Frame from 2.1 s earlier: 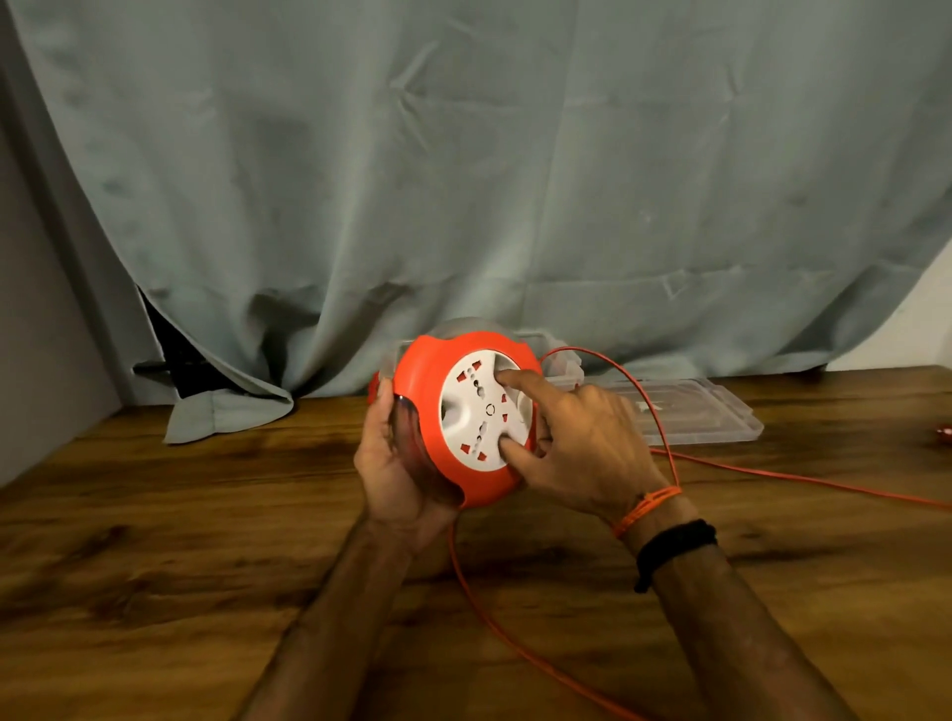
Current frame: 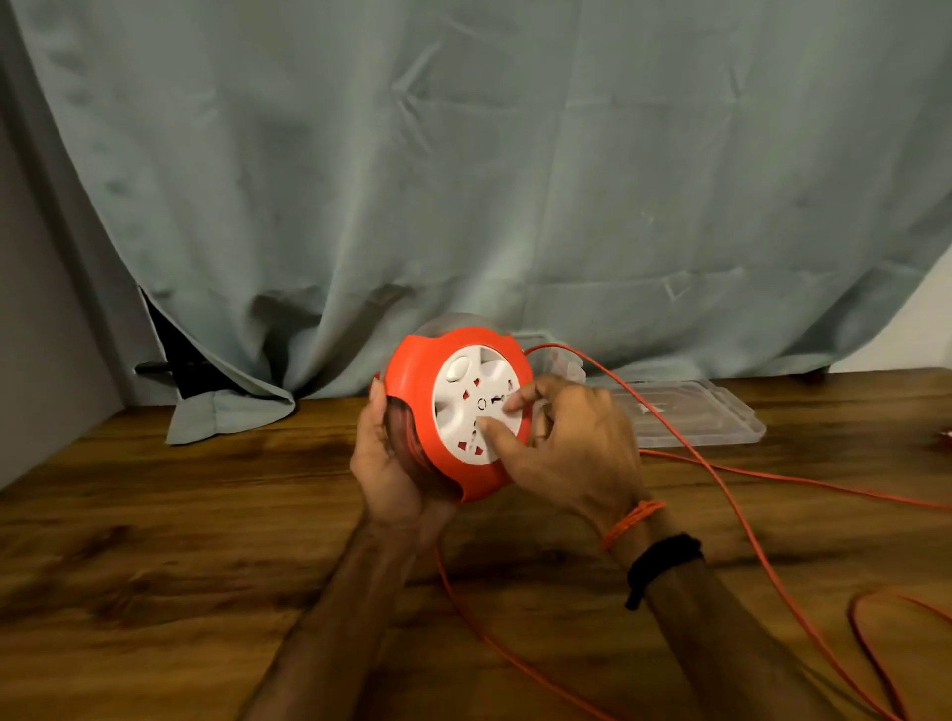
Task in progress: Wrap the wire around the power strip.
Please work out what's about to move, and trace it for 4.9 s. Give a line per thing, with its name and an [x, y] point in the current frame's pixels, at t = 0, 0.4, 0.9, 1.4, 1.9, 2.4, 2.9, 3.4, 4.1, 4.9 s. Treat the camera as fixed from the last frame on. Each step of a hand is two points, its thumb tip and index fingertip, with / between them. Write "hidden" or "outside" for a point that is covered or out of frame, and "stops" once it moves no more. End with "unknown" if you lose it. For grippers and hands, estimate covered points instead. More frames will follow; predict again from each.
orange and white power strip reel: [461, 413] [469, 420] [478, 418] [469, 420] [477, 417] [465, 415] [479, 422] [465, 417] [477, 421] [475, 424]
right hand: [480, 419]/[508, 407] [502, 439]/[499, 370] [464, 402]/[516, 457] [496, 444]/[501, 366] [466, 399]/[512, 465] [489, 424]/[516, 396] [488, 446]/[516, 378] [464, 418]/[508, 451] [480, 445]/[517, 389] [498, 444]/[505, 366]

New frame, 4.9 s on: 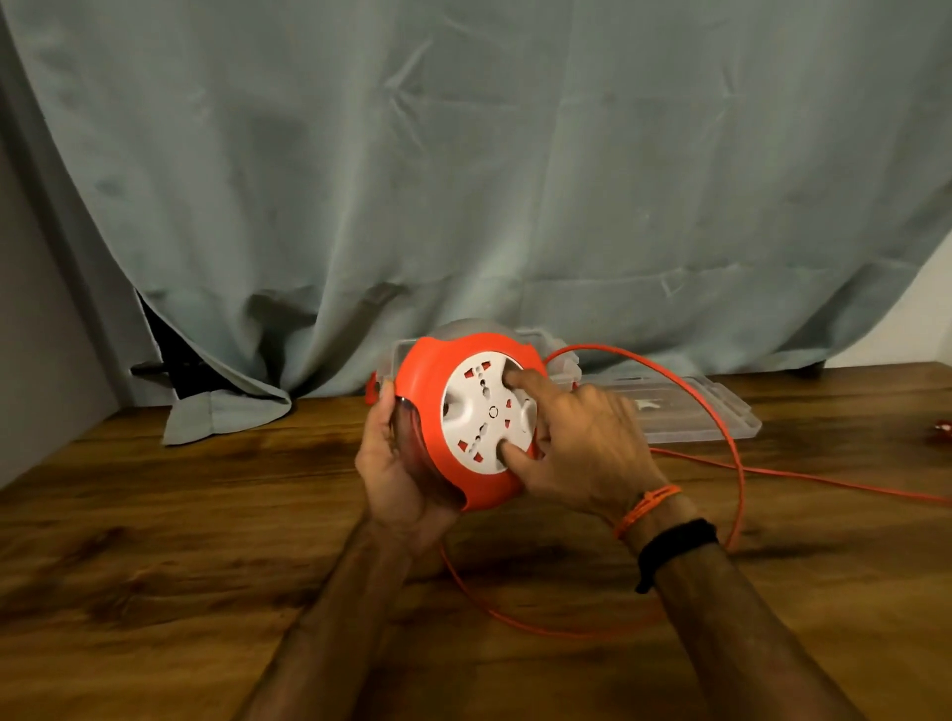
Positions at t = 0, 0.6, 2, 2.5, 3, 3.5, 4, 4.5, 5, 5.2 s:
left hand: [392, 384]/[473, 364] [410, 387]/[478, 381] [396, 384]/[455, 362] [384, 381]/[467, 356] [397, 382]/[450, 368] [388, 386]/[458, 368] [392, 385]/[462, 359] [404, 386]/[475, 373] [390, 385]/[459, 362] [392, 385]/[460, 361]
right hand: [494, 441]/[500, 363] [456, 411]/[507, 456] [456, 403]/[508, 456] [498, 434]/[490, 359] [466, 435]/[514, 415] [480, 417]/[513, 413] [485, 440]/[498, 362] [456, 406]/[511, 452] [496, 436]/[499, 362] [491, 437]/[498, 360]

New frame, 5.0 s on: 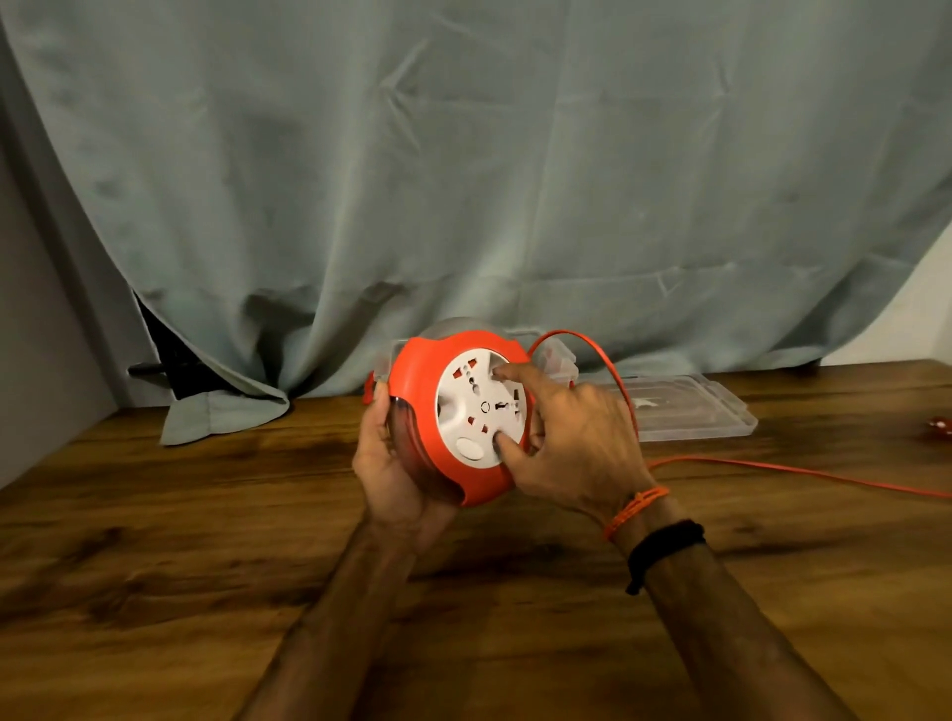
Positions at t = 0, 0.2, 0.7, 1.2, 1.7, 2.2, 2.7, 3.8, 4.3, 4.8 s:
right hand: [492, 435]/[495, 361] [487, 435]/[494, 358] [451, 406]/[501, 451] [491, 435]/[497, 367] [488, 434]/[498, 357] [466, 401]/[508, 450] [496, 436]/[499, 371] [445, 415]/[503, 445] [508, 433]/[491, 362] [461, 426]/[517, 434]

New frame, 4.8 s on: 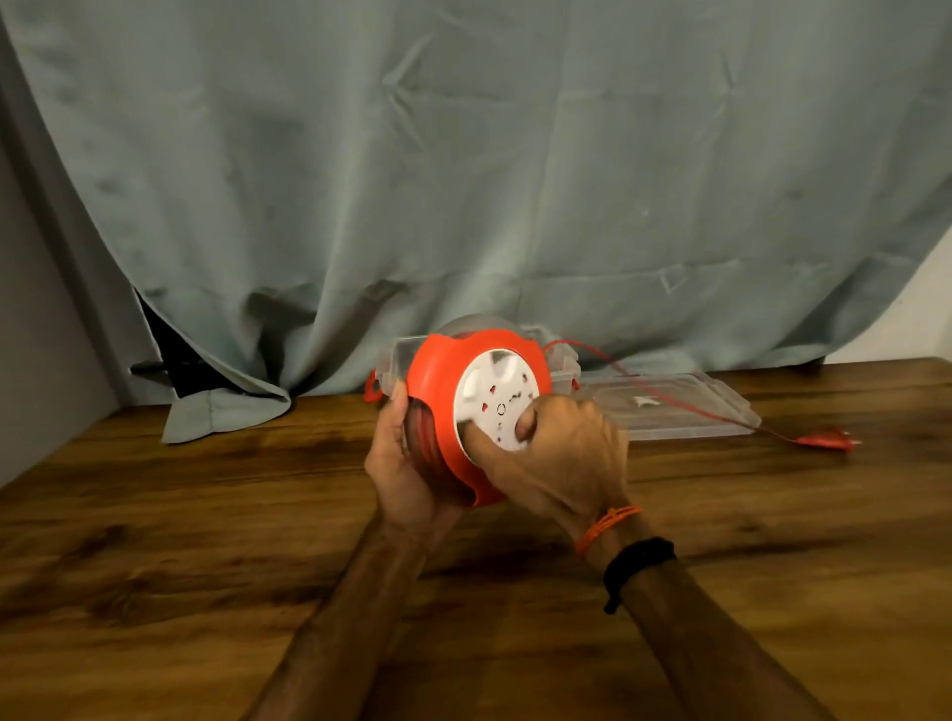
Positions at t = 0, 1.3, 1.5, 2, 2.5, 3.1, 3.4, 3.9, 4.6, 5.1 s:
left hand: [402, 384]/[473, 364] [400, 384]/[471, 364] [395, 383]/[469, 362] [381, 378]/[449, 358] [393, 382]/[464, 361] [395, 382]/[464, 358] [385, 379]/[452, 359] [396, 383]/[469, 364] [401, 381]/[470, 365] [388, 383]/[464, 362]
right hand: [463, 424]/[520, 433] [467, 435]/[518, 421] [465, 392]/[518, 458] [498, 432]/[516, 397] [491, 443]/[506, 363] [454, 402]/[512, 460] [493, 420]/[513, 400] [505, 440]/[501, 364] [456, 412]/[516, 456] [505, 438]/[495, 366]

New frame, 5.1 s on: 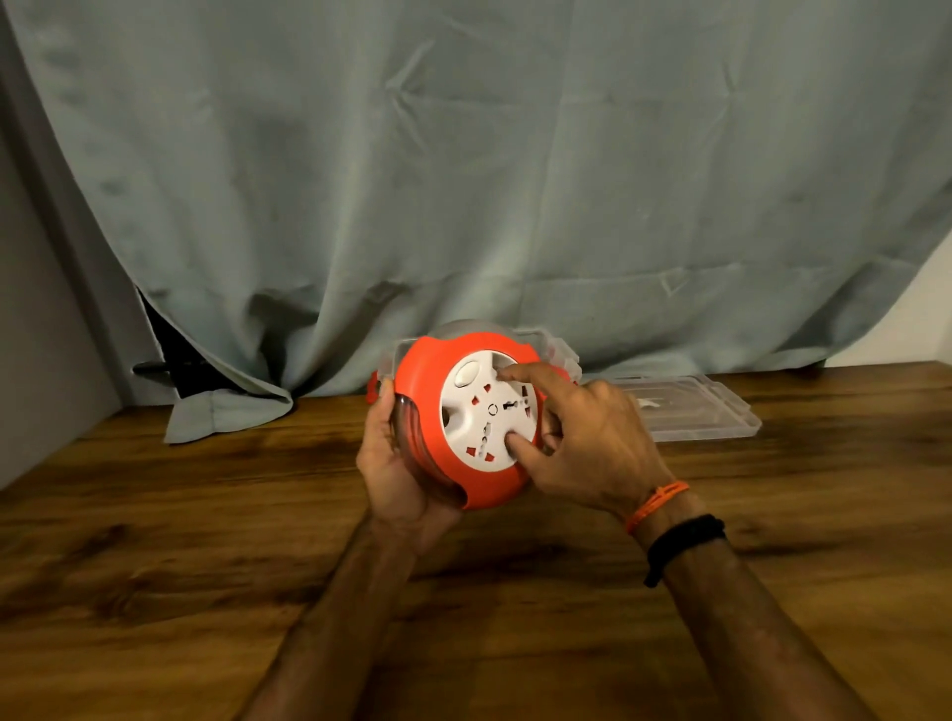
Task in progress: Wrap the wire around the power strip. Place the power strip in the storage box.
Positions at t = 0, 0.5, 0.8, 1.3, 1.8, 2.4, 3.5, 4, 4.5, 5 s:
orange and white power strip reel: [470, 419] [481, 425] [481, 427] [471, 420] [468, 420] [464, 434] [255, 576] [240, 594] [231, 604] [208, 597]
left hand: [391, 384]/[466, 363] [409, 388]/[477, 370] [410, 388]/[482, 371] [395, 384]/[476, 368] [390, 379]/[482, 360] [388, 380]/[483, 380] [165, 576]/[143, 559] [144, 585]/[143, 585] [145, 558]/[99, 574] [364, 426]/[339, 440]
right hand: [507, 439]/[498, 368] [501, 441]/[512, 365] [498, 447]/[516, 372] [518, 428]/[518, 375] [541, 372]/[531, 405] [527, 385]/[532, 353] [291, 534]/[316, 510] [282, 544]/[312, 532] [306, 533]/[359, 506] [509, 431]/[533, 408]

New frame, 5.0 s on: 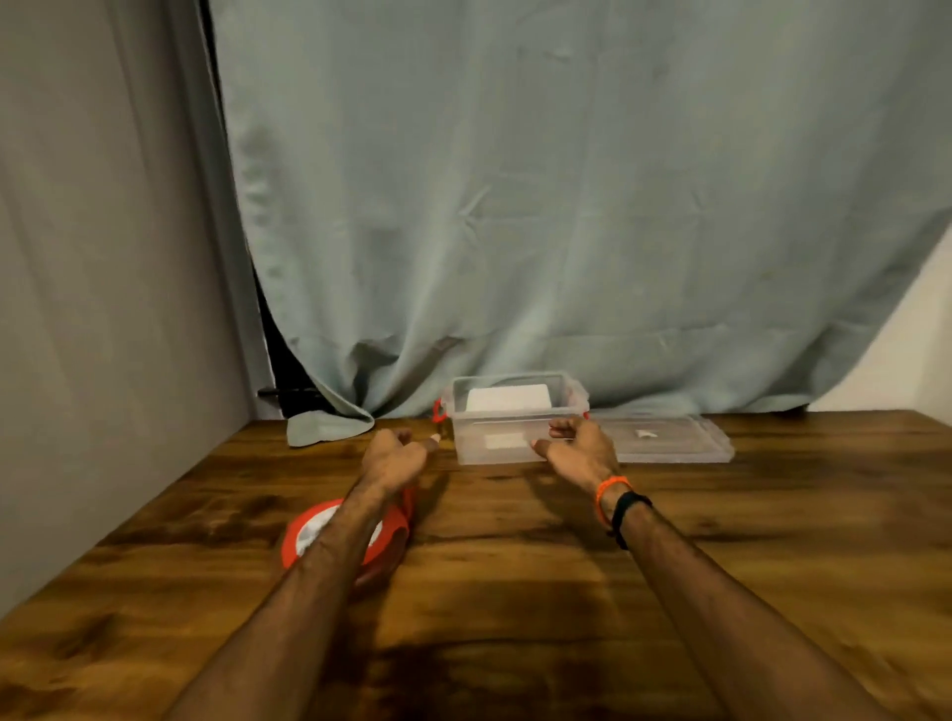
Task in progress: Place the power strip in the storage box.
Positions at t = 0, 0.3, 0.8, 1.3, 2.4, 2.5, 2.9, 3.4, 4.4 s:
orange and white power strip reel: [345, 538] [345, 538] [345, 538] [345, 538] [345, 538] [345, 538] [345, 538] [346, 544] [386, 419]
clear plastic storage box: [515, 418] [515, 418] [515, 417] [514, 425] [558, 536] stops
left hand: [439, 434]/[418, 446] [458, 399]/[433, 399] [471, 395]/[454, 394] [463, 410]/[446, 400] [490, 499]/[460, 475] [480, 490]/[439, 466] [367, 458]/[336, 446] [287, 554]/[281, 544] [338, 442]/[324, 419]
right hand: [531, 441]/[549, 429] [576, 404]/[598, 395] [563, 396]/[562, 396] [570, 403]/[566, 400] [638, 501]/[646, 496] [644, 484]/[676, 463] [472, 453]/[494, 425] [358, 523]/[392, 505] [414, 396]/[427, 380]

